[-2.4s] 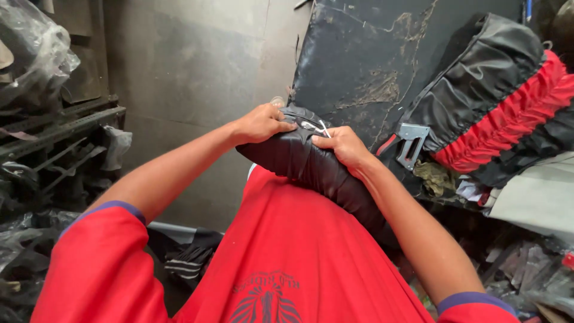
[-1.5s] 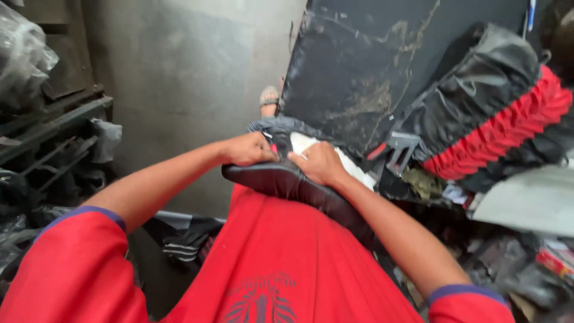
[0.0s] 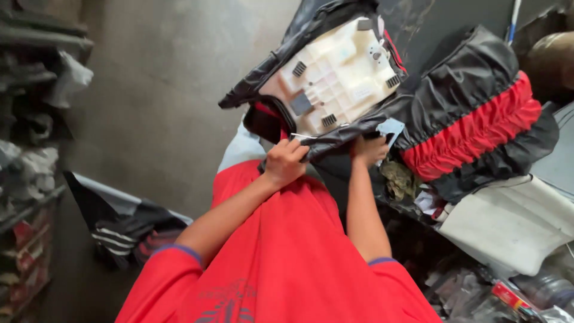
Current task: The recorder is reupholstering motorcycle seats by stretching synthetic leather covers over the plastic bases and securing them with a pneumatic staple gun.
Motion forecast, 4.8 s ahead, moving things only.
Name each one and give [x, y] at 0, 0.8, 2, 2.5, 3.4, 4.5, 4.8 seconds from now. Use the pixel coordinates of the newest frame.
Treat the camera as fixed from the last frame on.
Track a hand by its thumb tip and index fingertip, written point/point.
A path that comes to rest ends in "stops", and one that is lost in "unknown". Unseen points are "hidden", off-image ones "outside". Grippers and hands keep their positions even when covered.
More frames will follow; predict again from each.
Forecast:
motorcycle seat with red and black cover: [318, 76] [321, 84] [343, 91] [338, 87] [326, 79] [333, 95] [332, 105]
metal staple gun: [389, 133] [358, 151] [358, 172] [356, 191] [402, 173] stops
left hand: [306, 155]/[307, 149] [307, 158]/[313, 144] [319, 168]/[324, 135] [308, 160]/[319, 132] [267, 141]/[261, 126] [336, 78]/[338, 49] [334, 56]/[327, 26]
right hand: [359, 131]/[388, 135] [357, 162]/[358, 159] [339, 181]/[339, 174] [339, 202]/[343, 195] [334, 162]/[349, 148] [317, 169]/[321, 162] [334, 169]/[334, 162]

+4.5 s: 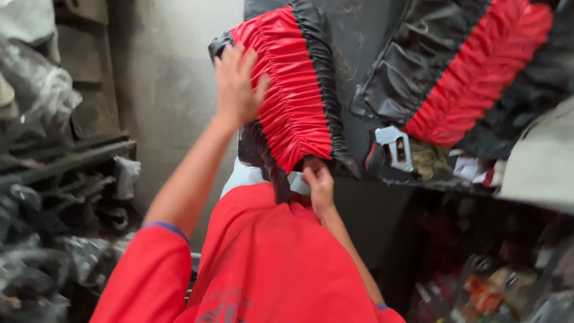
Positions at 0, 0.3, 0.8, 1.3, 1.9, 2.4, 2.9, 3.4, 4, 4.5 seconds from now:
motorcycle seat with red and black cover: [287, 94] [285, 105] [283, 84] [266, 80] [252, 65] [246, 73] [234, 70] [237, 66] [284, 99] [263, 83]
left hand: [266, 77]/[251, 52] [263, 59]/[246, 37] [215, 48]/[219, 45] [220, 45]/[214, 41] [209, 44]/[204, 42] [206, 41]/[209, 37] [204, 30]/[202, 37] [205, 27]/[198, 35] [238, 51]/[243, 55] [245, 50]/[210, 23]
right hand: [303, 172]/[307, 163] [319, 165]/[318, 158] [325, 137]/[328, 145] [237, 30]/[232, 29] [223, 33]/[226, 31] [215, 33]/[217, 37] [218, 34]/[220, 32] [218, 34]/[224, 36] [258, 57]/[255, 61] [259, 52]/[255, 63]

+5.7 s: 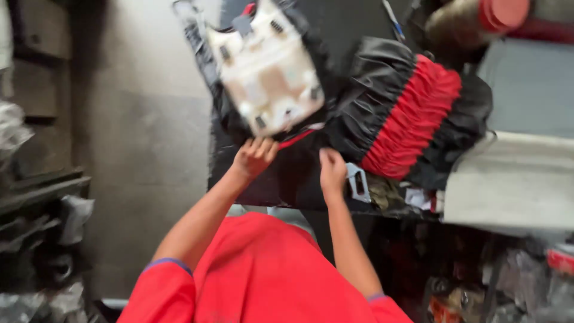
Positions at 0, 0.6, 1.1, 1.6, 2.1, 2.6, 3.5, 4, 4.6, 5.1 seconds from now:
motorcycle seat with red and black cover: [269, 72] [284, 109] [272, 106] [272, 110] [247, 91] [273, 101] [237, 165] [236, 160] [244, 160] [243, 171]
metal staple gun: [357, 183] [358, 187] [270, 175] [270, 170] [334, 170] [333, 192] stops
left hand: [271, 147]/[272, 145] [263, 169]/[270, 156] [249, 165]/[248, 166] [246, 161]/[244, 160] [251, 148]/[253, 138] [279, 152]/[287, 121] [256, 110]/[255, 115] [262, 108]/[261, 107] [264, 106]/[263, 109] [264, 99]/[256, 95]
right hand: [323, 151]/[324, 150] [344, 200]/[371, 186] [269, 188]/[270, 185] [261, 173]/[267, 177] [319, 176]/[333, 154] [323, 156]/[330, 138] [264, 113]/[267, 107] [266, 112]/[271, 111] [266, 103]/[273, 107] [263, 120]/[266, 124]

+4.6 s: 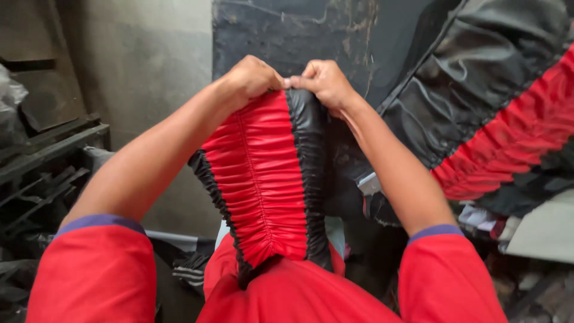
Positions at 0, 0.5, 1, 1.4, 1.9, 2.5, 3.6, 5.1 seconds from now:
motorcycle seat with red and black cover: [265, 170] [265, 184] [263, 185] [268, 175] outside [259, 125] [251, 107] [254, 101]
metal staple gun: [370, 187] [370, 187] [370, 187] [370, 187] [370, 187] [370, 187] [300, 183] [305, 193]
left hand: [287, 83]/[286, 87] [285, 87]/[274, 75] [295, 127]/[286, 105] [310, 142]/[282, 102] outside [288, 187]/[292, 171] [259, 183]/[259, 170] [288, 182]/[276, 147]
right hand: [289, 82]/[300, 85] [288, 97]/[293, 101] [293, 106]/[291, 92] [297, 78]/[296, 68] outside [332, 204]/[370, 190] [295, 184]/[299, 193] [312, 178]/[345, 173]

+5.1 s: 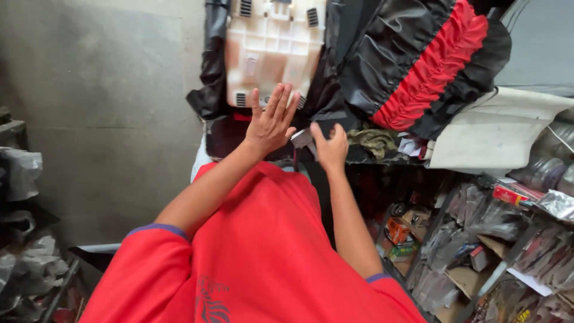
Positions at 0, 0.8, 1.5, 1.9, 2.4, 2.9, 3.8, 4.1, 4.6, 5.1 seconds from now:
motorcycle seat with red and black cover: [272, 49] [283, 71] [288, 73] [276, 60] [286, 55] [296, 59] [282, 50] [277, 51] [274, 52] [283, 33]
metal staple gun: [305, 142] [310, 152] [311, 135] [310, 153] [316, 139] [307, 141] [320, 128] [320, 119] [321, 114] [327, 97]
left hand: [293, 130]/[293, 90] [299, 111]/[311, 97] [299, 121]/[310, 109] [325, 127]/[312, 104] [310, 113]/[307, 113] [331, 114]/[324, 105] [335, 106]/[319, 94] [316, 94]/[312, 96] [313, 90]/[312, 84] [303, 69]/[295, 75]
right hand: [312, 127]/[336, 123] [296, 170]/[319, 148] [308, 140]/[312, 143] [318, 169]/[317, 155] [328, 153]/[330, 135] [312, 137]/[317, 122] [332, 144]/[334, 130] [333, 134]/[332, 121] [330, 136]/[330, 123] [342, 116]/[340, 104]

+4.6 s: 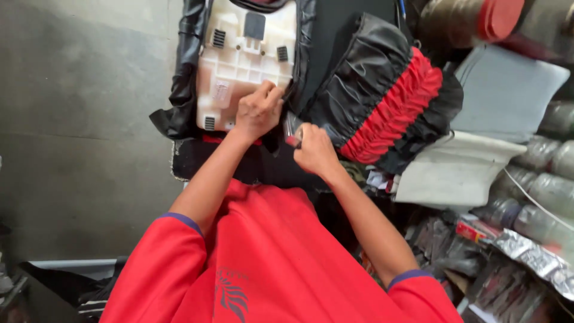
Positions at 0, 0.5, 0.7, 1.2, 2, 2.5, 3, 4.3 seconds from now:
motorcycle seat with red and black cover: [245, 65] [254, 49] [255, 47] [251, 46] [242, 45] [241, 63] [168, 48] [258, 138]
metal staple gun: [295, 131] [300, 114] [313, 97] [318, 87] [331, 135] [323, 137] [316, 138] [316, 138]
left hand: [282, 102]/[280, 96] [273, 83]/[265, 88] [270, 79]/[264, 86] [269, 79]/[264, 87] [178, 16]/[174, 16] [235, 111]/[222, 88] [191, 49]/outside [286, 145]/[273, 135]
right hand: [299, 147]/[300, 135] [310, 129]/[308, 118] [319, 105]/[320, 98] [320, 101]/[320, 94] [321, 144]/[331, 126] [299, 26]/[283, 38] [314, 80]/[307, 65] [297, 136]/[300, 130]

